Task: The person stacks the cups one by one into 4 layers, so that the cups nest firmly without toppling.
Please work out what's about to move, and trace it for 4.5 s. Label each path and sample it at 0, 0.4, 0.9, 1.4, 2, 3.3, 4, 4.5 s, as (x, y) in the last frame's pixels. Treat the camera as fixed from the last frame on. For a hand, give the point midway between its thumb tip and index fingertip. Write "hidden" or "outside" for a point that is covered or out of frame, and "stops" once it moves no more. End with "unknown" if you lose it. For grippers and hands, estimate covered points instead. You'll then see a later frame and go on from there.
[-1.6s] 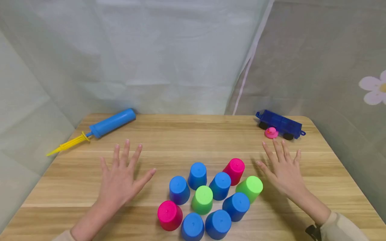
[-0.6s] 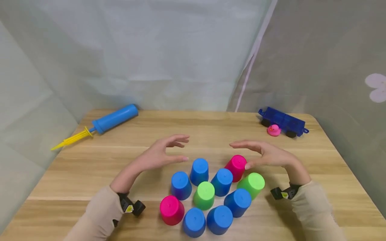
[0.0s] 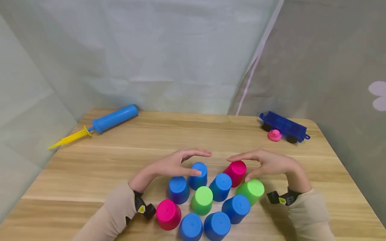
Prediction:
blue plastic cup: (198, 175) (198, 175) (197, 169) (190, 147) (184, 141) stops
pink plastic cup: (235, 173) (235, 173) (235, 173) (235, 173) (235, 173) (234, 172) (223, 156) (209, 142)
left hand: (200, 166) (200, 174) (197, 167) (187, 142) (182, 135) (184, 179) (175, 186) (176, 187)
right hand: (232, 170) (229, 170) (228, 171) (229, 170) (228, 170) (227, 171) (220, 153) (203, 139)

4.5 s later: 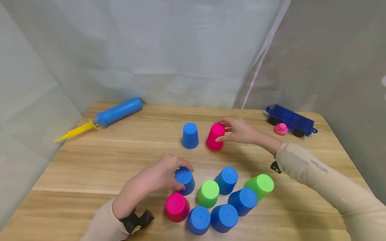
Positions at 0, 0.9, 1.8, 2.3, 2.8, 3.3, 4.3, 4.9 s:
pink plastic cup: (215, 137) (207, 136) stops
blue plastic cup: (185, 181) (185, 181) (185, 181) (185, 182) (186, 182) (190, 173) (230, 135) (228, 139)
left hand: (183, 181) (184, 181) (182, 180) (183, 180) (184, 181) (184, 173) (226, 131) (226, 134)
right hand: (210, 133) (202, 134) (213, 140) (217, 171) (218, 183) stops

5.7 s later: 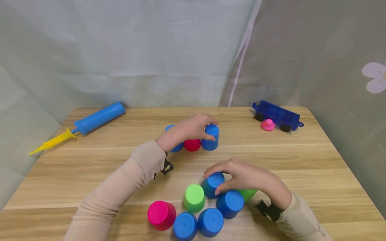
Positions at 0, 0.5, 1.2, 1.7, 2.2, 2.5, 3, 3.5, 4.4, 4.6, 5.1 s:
blue plastic cup: (213, 185) (213, 185) (213, 185) (213, 185) (213, 184) (214, 182) (227, 165) (232, 142) (227, 140) stops
left hand: (210, 132) (201, 129) (164, 192) (157, 215) (154, 221) (154, 224) (155, 226) (156, 226) (158, 220) stops
right hand: (203, 187) (202, 187) (202, 186) (202, 184) (202, 182) (204, 180) (218, 163) (226, 138) (220, 134) (221, 132) (230, 171)

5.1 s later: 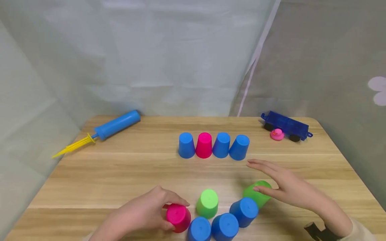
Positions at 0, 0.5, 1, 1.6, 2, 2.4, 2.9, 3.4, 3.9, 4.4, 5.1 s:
pink plastic cup: (179, 217) (179, 216) (180, 204) (184, 144) (187, 120) (192, 120) (197, 127) stops
left hand: (178, 220) (176, 219) (174, 201) (174, 135) (178, 111) (186, 111) (191, 118) (192, 121) (187, 124) (184, 146) (212, 197)
right hand: (244, 176) (250, 192) (250, 195) (251, 194) (249, 193) (249, 193) (249, 193) (249, 193) (249, 193) (249, 192) (250, 189)

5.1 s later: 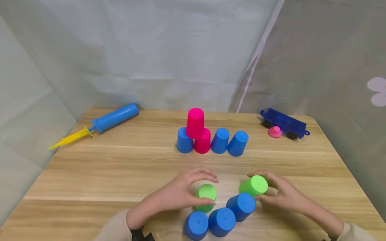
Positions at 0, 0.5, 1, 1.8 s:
green plastic cup: (254, 187) (255, 179) (245, 142) (220, 119)
left hand: (211, 192) (209, 200) stops
right hand: (247, 186) (249, 177) (241, 138) (213, 113)

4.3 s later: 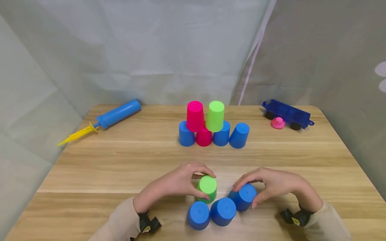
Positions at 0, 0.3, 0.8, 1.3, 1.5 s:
green plastic cup: (207, 188) (207, 186) (232, 154) (242, 120) (239, 117)
left hand: (206, 189) (208, 186) (229, 150) (243, 117) (242, 112)

